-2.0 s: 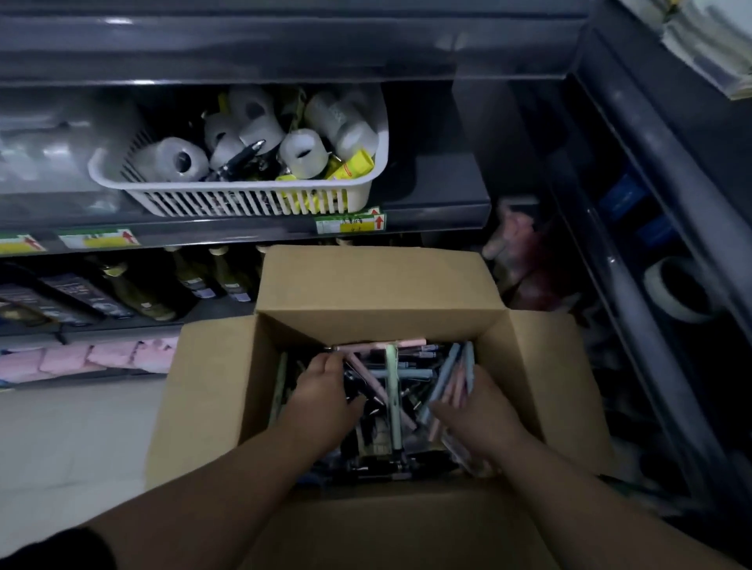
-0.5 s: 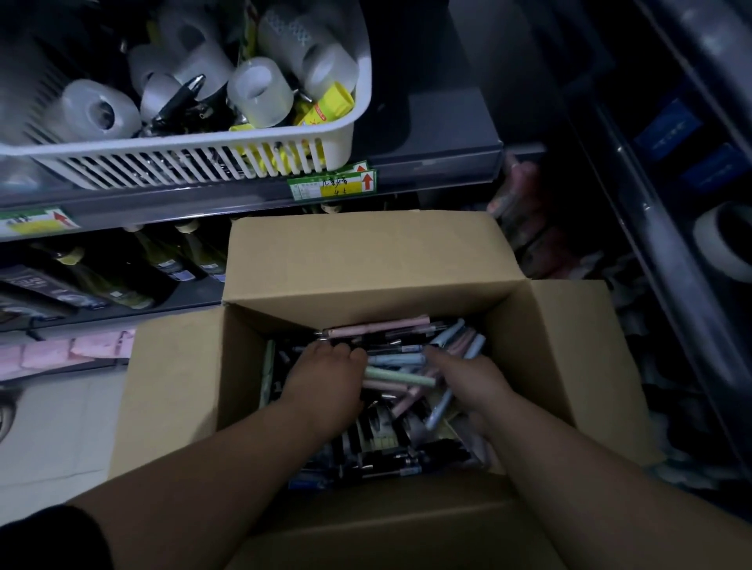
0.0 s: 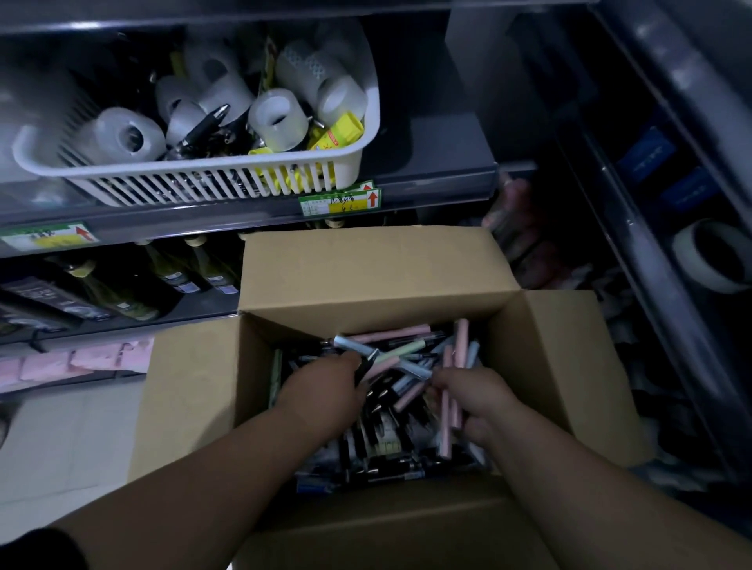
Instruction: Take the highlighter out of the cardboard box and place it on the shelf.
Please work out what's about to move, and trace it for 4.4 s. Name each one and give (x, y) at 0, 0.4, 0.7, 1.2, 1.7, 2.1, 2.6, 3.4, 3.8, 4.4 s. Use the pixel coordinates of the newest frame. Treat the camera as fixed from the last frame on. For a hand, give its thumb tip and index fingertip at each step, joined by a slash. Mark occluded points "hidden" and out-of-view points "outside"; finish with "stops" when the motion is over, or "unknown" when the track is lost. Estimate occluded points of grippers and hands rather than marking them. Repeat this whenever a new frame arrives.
bunch of pink and blue highlighters: (455, 385) (494, 380) (678, 478) hidden hidden hidden hidden hidden hidden hidden
green and pink highlighter pair: (385, 360) (428, 326) (620, 396) hidden hidden hidden hidden hidden hidden hidden
black click pen: (364, 368) (392, 356) (531, 455) hidden hidden hidden hidden hidden hidden hidden
left hand: (368, 374)/(357, 362) (421, 348)/(421, 366) (611, 412)/(602, 439) unknown
right hand: (433, 384)/(437, 376) (470, 364)/(458, 365) (678, 454)/(656, 453) unknown

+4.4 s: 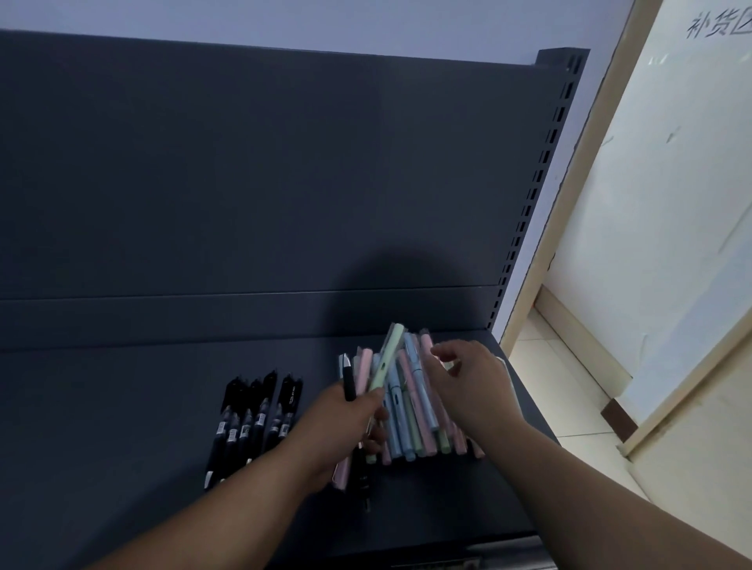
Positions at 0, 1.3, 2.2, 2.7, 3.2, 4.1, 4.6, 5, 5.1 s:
green and pink highlighter pair: (374, 376) (454, 352) (430, 367) (333, 399) (315, 397) (306, 398) (318, 416) (325, 417) (325, 417)
black click pen: (356, 429) (365, 430) (325, 371) (253, 407) (239, 434) hidden hidden hidden hidden
bunch of black click pens: (253, 423) (253, 423) (253, 423) (253, 423) (254, 427) (196, 414) (187, 416) stops
left hand: (383, 386)/(386, 398) (401, 385)/(410, 390) (348, 365)/(357, 373) (264, 395)/(239, 448) (244, 423)/(214, 440) (193, 449)/(186, 381) (321, 482)/(319, 388) (312, 465)/(303, 379) (304, 452)/(296, 380)
right hand: (425, 350)/(428, 346) (455, 338)/(452, 348) (423, 377)/(412, 366) (334, 411)/(316, 394) (293, 453)/(306, 402) (198, 463)/(204, 396) (353, 503)/(333, 395) (356, 452)/(331, 381) (347, 462)/(318, 384)

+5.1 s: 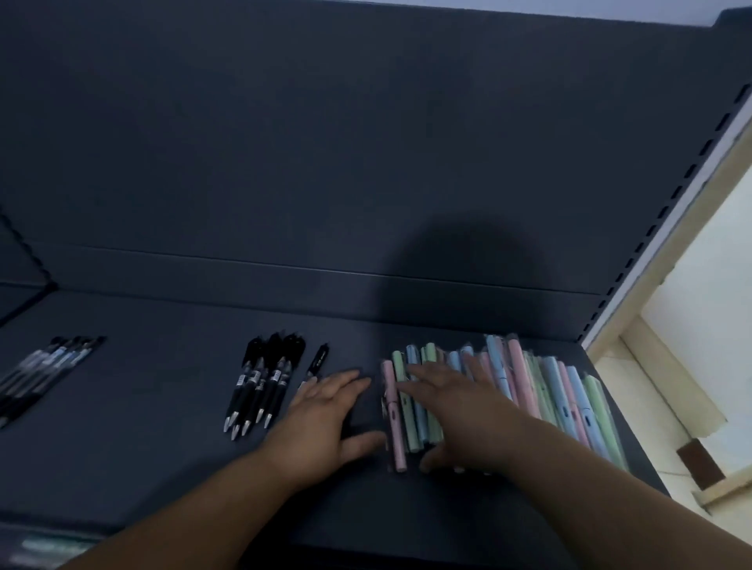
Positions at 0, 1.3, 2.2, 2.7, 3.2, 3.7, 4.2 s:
left hand: (384, 445)/(370, 365) outside unknown
right hand: (418, 460)/(393, 374) outside outside outside outside outside outside

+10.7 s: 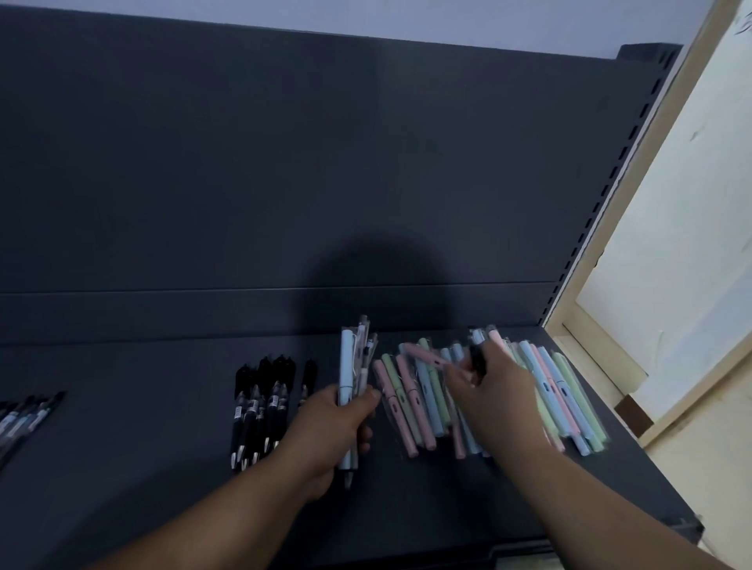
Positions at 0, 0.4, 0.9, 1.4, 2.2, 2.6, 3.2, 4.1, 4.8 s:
bunch of black click pens: (266, 405) (266, 405) (266, 405) (266, 405) (266, 405) (261, 415) (246, 411) stops
black click pen: (479, 370) (448, 397) (427, 423) (351, 416) (313, 406) (287, 421) hidden hidden hidden
pink highlighter: (435, 361) (418, 376) hidden hidden (418, 381) stops
light blue highlighter: (347, 397) (358, 406) (349, 411) (271, 405) (218, 402) (210, 405) (248, 431) (344, 417) (379, 403)
few clear gel pens with black grips: (362, 388) (377, 396) (374, 396) (289, 384) (236, 379) (230, 381) (277, 407) (406, 417) (448, 420)
left hand: (377, 388)/(376, 391) (386, 383)/(390, 394) (377, 388)/(386, 397) (298, 386)/(301, 399) (244, 378)/(247, 393) (237, 382)/(241, 394) (276, 405)/(292, 412) (367, 403)/(373, 408) (381, 407)/(384, 371)
right hand: (450, 363)/(464, 375) (429, 403)/(441, 399) (374, 362)/(381, 387) (326, 359)/(318, 372) (305, 399)/(316, 380) (283, 415)/(293, 401) (277, 386)/(274, 396) (404, 382)/(413, 405) (443, 380)/(455, 401)

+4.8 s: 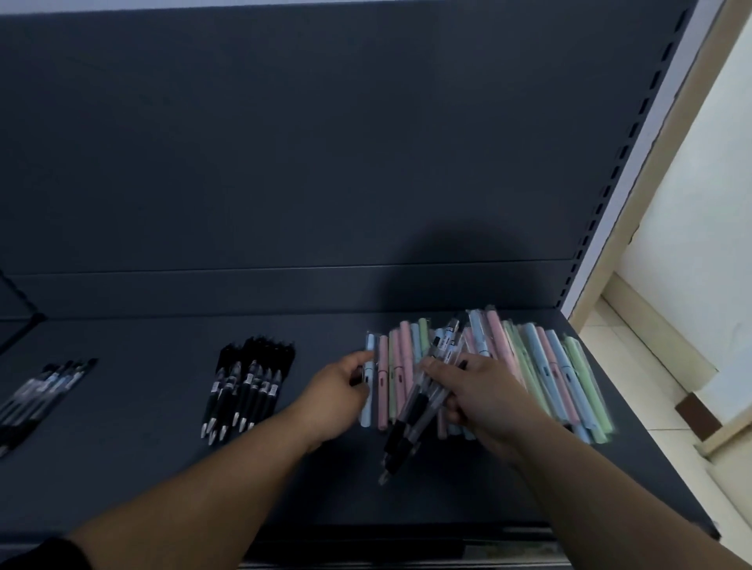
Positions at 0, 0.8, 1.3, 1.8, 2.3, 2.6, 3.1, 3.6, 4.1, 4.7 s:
light blue highlighter: (368, 380) (350, 374) (350, 374) (350, 374) (350, 374) (350, 374) (350, 374) (350, 374) (350, 374) hidden
few clear gel pens with black grips: (423, 397) (16, 416) (27, 423) (31, 430) (62, 424) (23, 425) (24, 407) (5, 402) (13, 399) outside
bunch of clear gel pens with black grips: (41, 397) (41, 397) (41, 397) (41, 397) (10, 416) (14, 415) (12, 411) outside outside outside
left hand: (367, 383)/(374, 348) (12, 409)/(17, 403) outside outside/(7, 385) outside/(9, 394) outside/(14, 394) outside/(16, 391) outside/(38, 384) outside/(10, 389) outside
right hand: (421, 357)/(432, 379) (50, 373)/(48, 393) (48, 389)/(65, 395) (43, 399)/(87, 388) (38, 414)/(117, 350) (10, 480)/(71, 383) (18, 468)/(60, 382) outside/(56, 369) outside/(47, 381) outside

